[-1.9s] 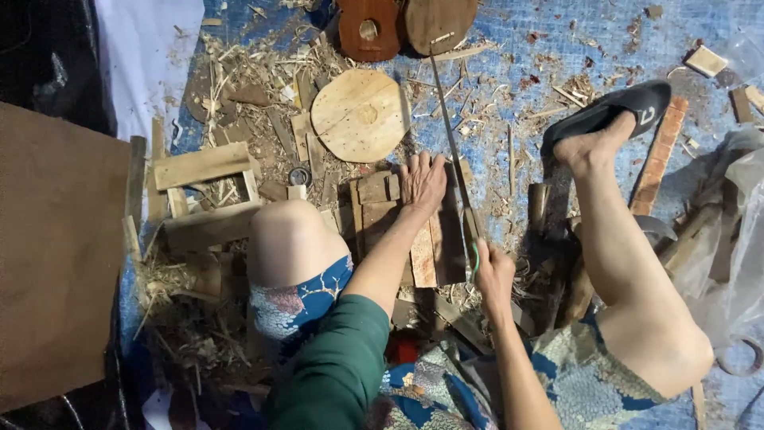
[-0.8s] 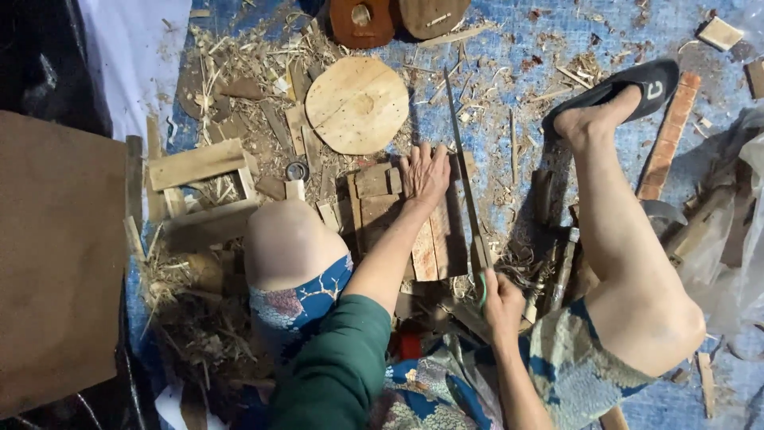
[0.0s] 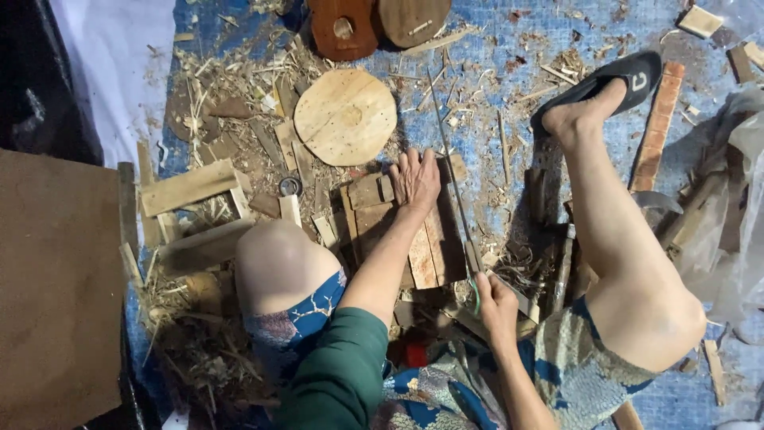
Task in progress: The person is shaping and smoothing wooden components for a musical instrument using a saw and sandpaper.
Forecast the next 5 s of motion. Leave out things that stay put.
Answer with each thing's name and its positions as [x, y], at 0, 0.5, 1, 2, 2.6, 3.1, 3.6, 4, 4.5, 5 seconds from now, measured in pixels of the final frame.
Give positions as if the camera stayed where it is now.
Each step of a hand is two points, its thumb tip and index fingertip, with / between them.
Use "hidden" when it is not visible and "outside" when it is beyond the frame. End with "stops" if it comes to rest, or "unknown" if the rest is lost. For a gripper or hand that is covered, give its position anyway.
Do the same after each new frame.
hand saw with green-trimmed handle: [461, 210] [460, 209] [454, 196] [452, 179] [459, 209] [462, 214] [463, 212] [459, 200] [460, 210] [468, 230]
right hand: [479, 278]/[477, 298] [483, 274]/[474, 300] [472, 261]/[468, 284] [468, 233]/[464, 256] [479, 268]/[476, 288] [484, 272]/[475, 286] [487, 273]/[483, 294] [479, 265]/[475, 288] [480, 272]/[475, 298] [478, 292]/[479, 302]

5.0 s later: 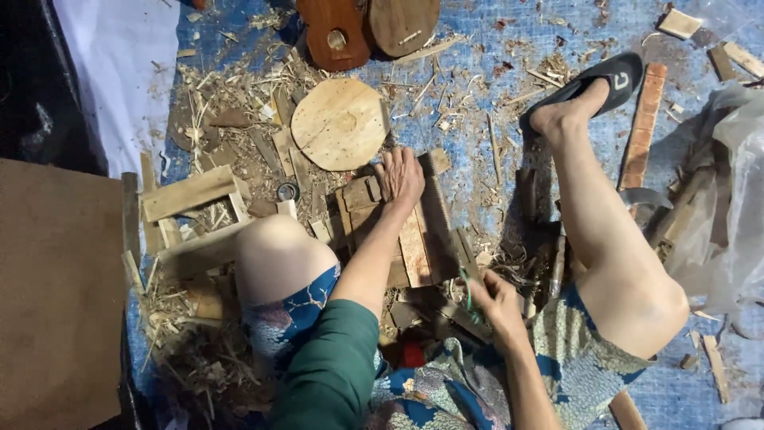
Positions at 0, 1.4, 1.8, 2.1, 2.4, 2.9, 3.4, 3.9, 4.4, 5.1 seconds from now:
hand saw with green-trimmed handle: [455, 227] [445, 223] [449, 224] [443, 203] [447, 227] [446, 211] [447, 211] [442, 195] [448, 202] [456, 219]
left hand: [416, 160]/[410, 160] [425, 163]/[419, 161] [418, 165]/[417, 160] [419, 167]/[420, 159] [413, 168]/[418, 156] [415, 162]/[418, 156] [418, 169]/[422, 161] [422, 169]/[421, 175] [424, 163]/[420, 167] [426, 164]/[424, 164]
right hand: [467, 286]/[468, 296] [451, 269]/[457, 268] [453, 263]/[448, 270] [453, 240]/[443, 245] [457, 268]/[451, 280] [456, 272]/[452, 289] [457, 255]/[450, 270] [463, 247]/[452, 258] [469, 253]/[462, 272] [479, 278]/[473, 295]

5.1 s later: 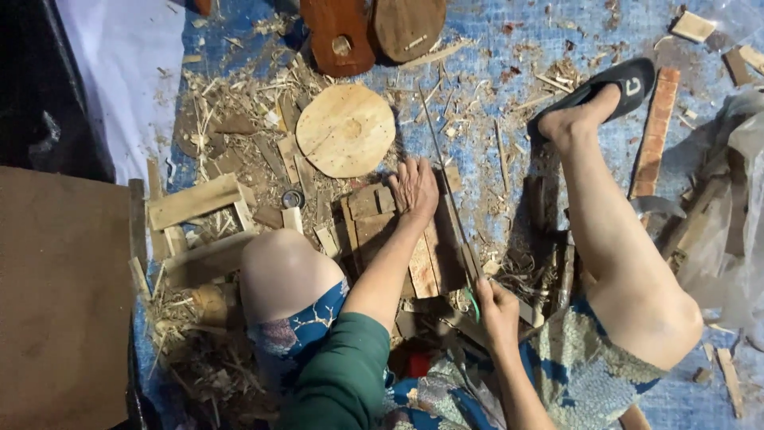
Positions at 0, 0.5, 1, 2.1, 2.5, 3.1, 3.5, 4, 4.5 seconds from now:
hand saw with green-trimmed handle: [458, 223] [455, 212] [457, 215] [461, 226] [462, 229] [455, 204] [455, 201] [454, 197] [454, 205]
right hand: [482, 283]/[476, 300] [470, 263]/[463, 283] [475, 273]/[473, 298] [488, 281]/[481, 315] [487, 292]/[477, 315] [477, 261]/[473, 291] [476, 257]/[470, 282] [473, 254]/[468, 275] [475, 264]/[467, 291]

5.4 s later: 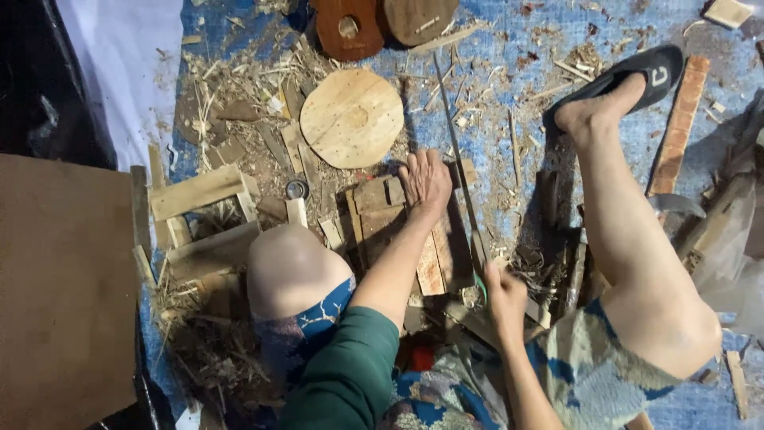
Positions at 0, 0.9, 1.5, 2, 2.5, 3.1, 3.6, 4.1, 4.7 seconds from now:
hand saw with green-trimmed handle: [468, 201] [469, 208] [476, 225] [466, 185] [467, 188] [469, 205] [472, 207] [474, 215] [474, 201]
right hand: [488, 264]/[487, 296] [487, 271]/[482, 303] [502, 288]/[497, 316] [485, 244]/[481, 268] [483, 240]/[480, 265] [487, 268]/[484, 291] [495, 271]/[488, 298] [495, 279]/[488, 302] [493, 258]/[487, 284]

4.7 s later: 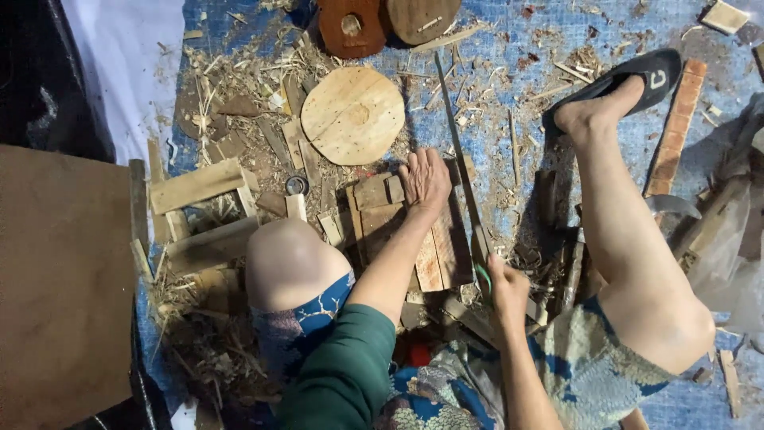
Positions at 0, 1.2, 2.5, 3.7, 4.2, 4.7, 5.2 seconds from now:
hand saw with green-trimmed handle: [470, 201] [467, 209] [462, 208] [465, 222] [464, 216] [464, 206] [462, 206]
left hand: [441, 159]/[436, 161] [434, 156]/[429, 158] [431, 207]/[422, 180] [438, 163]/[432, 159] [439, 160]/[432, 166] [437, 161]/[431, 163] [439, 167]/[429, 166]
right hand: [488, 257]/[481, 283] [491, 271]/[483, 293] [481, 264]/[475, 281] [485, 288]/[473, 297] [484, 278]/[479, 305] [483, 262]/[478, 287] [481, 261]/[477, 288]

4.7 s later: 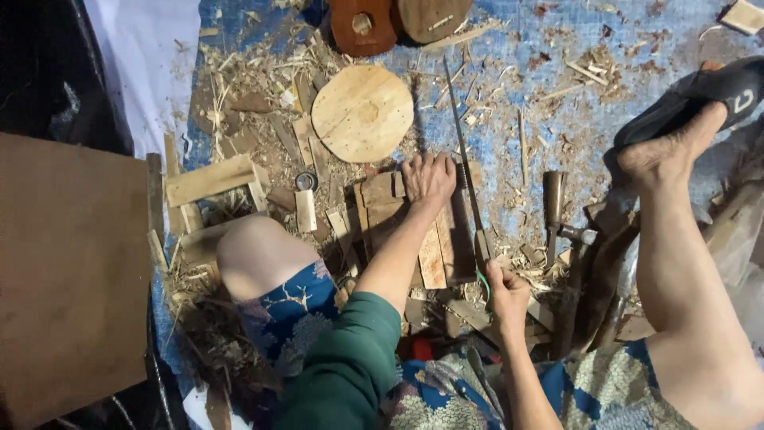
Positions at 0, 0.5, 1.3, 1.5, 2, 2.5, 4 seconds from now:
right hand: [492, 263]/[486, 288] [489, 262]/[484, 289] [489, 259]/[483, 281] [497, 261]/[487, 284] [488, 258]/[482, 282] [491, 265]/[488, 294] [493, 271]/[495, 305]

